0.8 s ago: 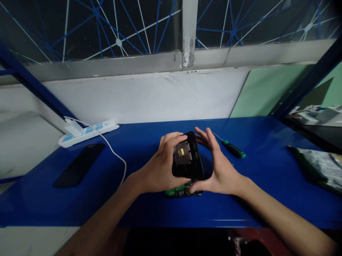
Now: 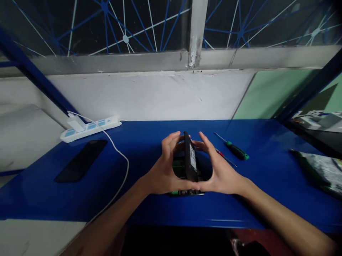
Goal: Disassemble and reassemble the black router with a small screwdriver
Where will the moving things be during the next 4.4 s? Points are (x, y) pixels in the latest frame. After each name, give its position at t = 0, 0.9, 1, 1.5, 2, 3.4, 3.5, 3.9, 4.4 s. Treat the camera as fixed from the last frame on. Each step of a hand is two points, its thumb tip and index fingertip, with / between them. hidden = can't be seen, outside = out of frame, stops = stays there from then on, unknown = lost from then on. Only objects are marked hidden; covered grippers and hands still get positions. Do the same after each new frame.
black router cover with white label: (191, 158) (187, 163) (187, 164) (187, 162) (187, 163) (185, 175) stops
left hand: (199, 193)/(181, 136) (182, 184)/(185, 143) (183, 185)/(185, 144) (183, 183)/(182, 145) (183, 184)/(183, 148) (182, 205)/(184, 158) (184, 206)/(185, 159) (186, 200)/(186, 158) (184, 194)/(185, 155)
right hand: (193, 190)/(201, 133) (195, 184)/(198, 138) (195, 186)/(197, 139) (196, 184)/(200, 136) (196, 185)/(200, 136) (196, 203)/(188, 148) (197, 204)/(188, 149) (198, 206)/(187, 151) (196, 204)/(187, 153)

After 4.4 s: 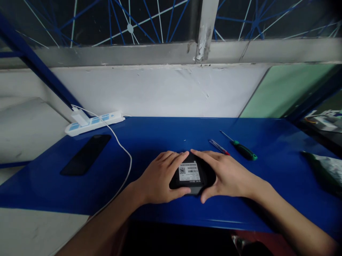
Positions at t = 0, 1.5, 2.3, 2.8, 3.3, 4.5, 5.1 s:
black router cover with white label: (190, 174) (190, 181) stops
small screwdriver with clear and red handle: (224, 151) (224, 137) (212, 142) (215, 145) (216, 147) (212, 147) (213, 146)
tiny silver screw: hidden (200, 155) (199, 155) (204, 165) (205, 166) (201, 164) hidden
left hand: (189, 192)/(191, 153) (184, 217)/(186, 177) (183, 215)/(186, 176) (184, 216)/(185, 169) (181, 216)/(185, 168) (184, 213)/(185, 166) (184, 213)/(186, 166)
right hand: (201, 203)/(192, 151) (226, 129)/(227, 118) (218, 132)/(222, 125) (220, 131)/(223, 126) (219, 131)/(222, 128) (215, 132)/(218, 127) (218, 132)/(221, 127)

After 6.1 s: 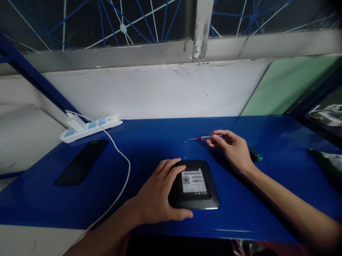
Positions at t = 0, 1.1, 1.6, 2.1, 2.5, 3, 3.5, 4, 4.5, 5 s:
small screwdriver with clear and red handle: (201, 138) (217, 157) (215, 166) (212, 168) (210, 151) (201, 148) (202, 148) (201, 148) (199, 163) (196, 168)
tiny silver screw: (185, 142) (209, 180) (212, 193) hidden hidden hidden hidden hidden hidden hidden
tiny silver screw: (185, 157) (185, 157) (185, 157) (185, 157) (185, 157) (185, 157) (185, 157) (186, 157) (183, 179) (181, 187)
left hand: (189, 219)/(187, 169) (188, 214)/(185, 166) (189, 214)/(185, 167) (189, 214)/(186, 167) (188, 214)/(186, 167) (188, 214)/(183, 162) stops
right hand: (213, 135)/(214, 134) (220, 134)/(212, 136) (213, 140)/(205, 142) (210, 143)/(203, 145) (219, 133)/(214, 135) (214, 136)/(211, 138) (215, 136)/(211, 137) (216, 135)/(213, 136) (214, 143)/(207, 144) (206, 148)/(202, 149)

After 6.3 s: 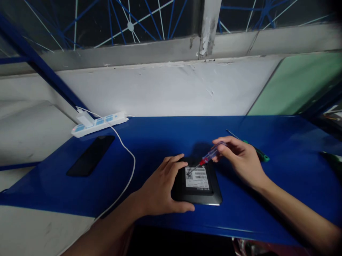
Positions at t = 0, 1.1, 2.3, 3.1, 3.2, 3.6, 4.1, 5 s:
black router cover with white label: (197, 181) (199, 162) stops
small screwdriver with clear and red handle: (203, 162) (220, 137) stops
left hand: (193, 214)/(188, 166) (196, 186)/(194, 144) stops
right hand: (216, 144)/(213, 145) (231, 124)/(233, 115) (235, 127)/(234, 115) (231, 128)/(232, 118) (229, 129)/(232, 116) (237, 129)/(234, 114) (231, 129)/(235, 117) (231, 131)/(234, 113)

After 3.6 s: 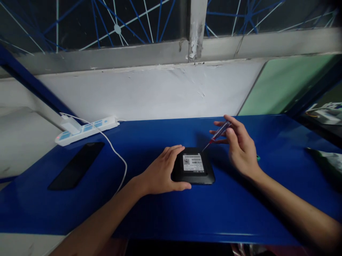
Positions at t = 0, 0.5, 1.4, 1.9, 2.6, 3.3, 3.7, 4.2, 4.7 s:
small screwdriver with clear and red handle: (213, 139) (213, 141) (213, 140) (214, 140) (213, 141) (215, 151) (213, 153) stops
right hand: (228, 130)/(225, 116) (222, 131)/(226, 119) (223, 133)/(224, 115) (229, 131)/(227, 116) (222, 132)/(226, 117) (217, 138)/(222, 121) (214, 142)/(219, 125) (221, 137)/(217, 126) (225, 136)/(219, 125)

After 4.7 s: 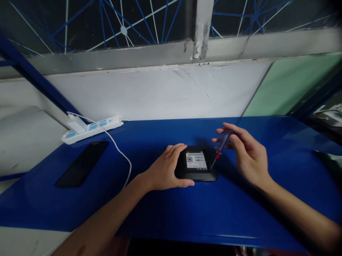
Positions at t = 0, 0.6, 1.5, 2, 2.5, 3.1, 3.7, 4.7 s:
small screwdriver with clear and red handle: (219, 154) (219, 156) (218, 156) (219, 157) (219, 156) (218, 155) (217, 157) (202, 157)
left hand: (194, 188)/(188, 146) (195, 188)/(189, 146) (194, 189)/(189, 146) (194, 189)/(188, 147) (194, 189)/(189, 146) (194, 190)/(188, 146) (194, 190)/(189, 147) (199, 194)/(194, 148)
right hand: (231, 137)/(224, 126) (233, 138)/(224, 128) (229, 138)/(224, 129) (228, 139)/(223, 129) (232, 138)/(224, 125) (232, 138)/(224, 128) (226, 142)/(224, 127) (214, 148)/(214, 131)

